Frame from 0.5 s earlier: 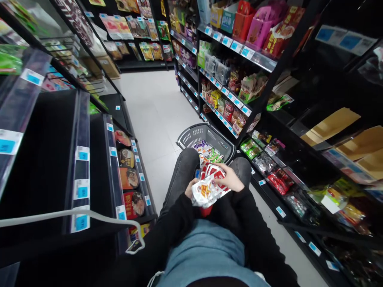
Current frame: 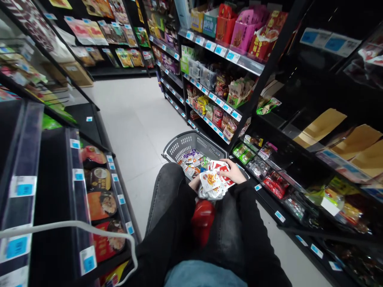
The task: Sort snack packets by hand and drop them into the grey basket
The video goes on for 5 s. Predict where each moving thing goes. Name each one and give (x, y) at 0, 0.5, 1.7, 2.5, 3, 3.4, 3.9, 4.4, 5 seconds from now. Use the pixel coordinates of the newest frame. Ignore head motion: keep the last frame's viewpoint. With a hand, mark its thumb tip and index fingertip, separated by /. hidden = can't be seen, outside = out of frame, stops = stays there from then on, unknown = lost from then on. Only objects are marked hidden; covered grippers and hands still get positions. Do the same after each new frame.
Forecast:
red and white snack packet: hidden hidden (212, 176) (244, 187) (242, 158) (208, 152) hidden hidden hidden
red and white snack packet: hidden hidden hidden (218, 184) (218, 185) (219, 184) (218, 184) (223, 183) (244, 187)
left hand: (209, 174)/(216, 173) (209, 177)/(213, 176) (210, 182)/(212, 168) stops
right hand: (218, 173)/(219, 162) (212, 175)/(216, 160) (221, 168)/(221, 172) (253, 167)/(254, 173) (251, 159)/(254, 159) (224, 151)/(226, 151) (221, 178)/(227, 174) (231, 175)/(233, 170) (236, 165)/(238, 171)

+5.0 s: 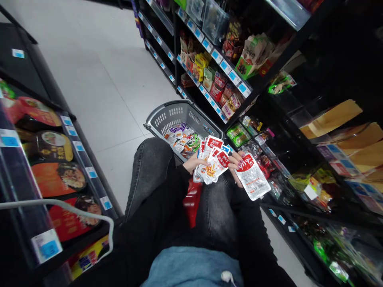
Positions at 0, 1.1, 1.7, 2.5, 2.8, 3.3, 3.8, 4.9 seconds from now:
red and white snack packet: (214, 166) (215, 167) (217, 165) (213, 169) (251, 179) (232, 176) (250, 174) hidden

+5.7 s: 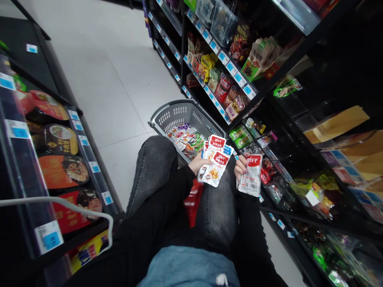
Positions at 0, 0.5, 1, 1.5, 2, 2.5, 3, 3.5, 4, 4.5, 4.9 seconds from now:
red and white snack packet: (251, 174) (231, 174) (181, 136) hidden hidden hidden hidden hidden hidden hidden hidden
red and white snack packet: (217, 168) (216, 169) (216, 169) (216, 168) (253, 171) (219, 169) (191, 122) hidden hidden hidden hidden
red and white snack packet: hidden hidden hidden hidden (213, 152) (213, 152) (213, 153) (213, 153) (216, 154) (216, 157) (249, 160)
left hand: (214, 164)/(213, 154) (214, 164)/(214, 153) (213, 165)/(213, 152) (215, 164)/(213, 153) (215, 163)/(214, 152) (215, 163)/(214, 152) (214, 163)/(213, 155) (215, 165)/(214, 153) (216, 157)/(214, 151) (211, 153)/(213, 150) (213, 157)/(213, 150)
right hand: (249, 159)/(248, 158) (237, 159)/(238, 159) (223, 134)/(222, 133) (225, 158)/(226, 157) (249, 151)/(249, 154) (230, 154)/(230, 154) (210, 117)/(208, 115) (219, 140)/(218, 138) (221, 142)/(221, 139) (225, 142)/(224, 142) (245, 140)/(244, 146)

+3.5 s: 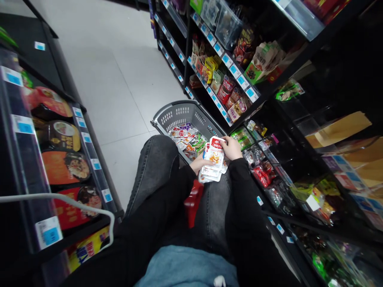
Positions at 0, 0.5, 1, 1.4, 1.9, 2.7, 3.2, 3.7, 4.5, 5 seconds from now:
red and white snack packet: (215, 154) (218, 155) (218, 158) (251, 162) (254, 169) (175, 129) hidden hidden hidden hidden
red and white snack packet: hidden hidden hidden (216, 161) (216, 161) (214, 161) (218, 160) (227, 157) (241, 170) hidden
left hand: (216, 165)/(216, 154) (217, 157)/(216, 152) (213, 153)/(215, 151) (214, 158)/(215, 151) stops
right hand: (221, 141)/(220, 139) (223, 143)/(223, 140) (227, 143)/(226, 143) (247, 142)/(246, 148) (249, 138)/(246, 151) (213, 124)/(211, 122) (218, 145)/(219, 142) (239, 147)/(240, 147) (237, 145)/(237, 148) (214, 132)/(211, 130)

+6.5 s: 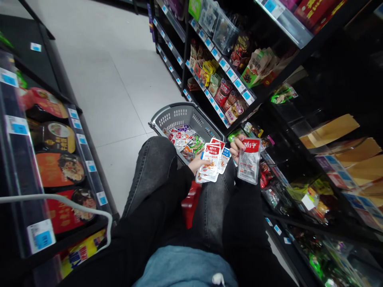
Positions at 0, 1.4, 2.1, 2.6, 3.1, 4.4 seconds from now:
blue and white snack packets: (225, 157) (204, 156) (203, 156) (203, 156) hidden (204, 156)
red and white snack packet: (210, 159) (215, 156) (227, 148) (241, 162) (198, 140) hidden
red and white snack packet: hidden hidden hidden (214, 157) hidden (220, 151)
right hand: (244, 135)/(241, 141) (224, 145)/(223, 144) (241, 138)/(240, 141) (238, 142)/(238, 143) (214, 139)/(214, 136) (231, 137)/(231, 138)

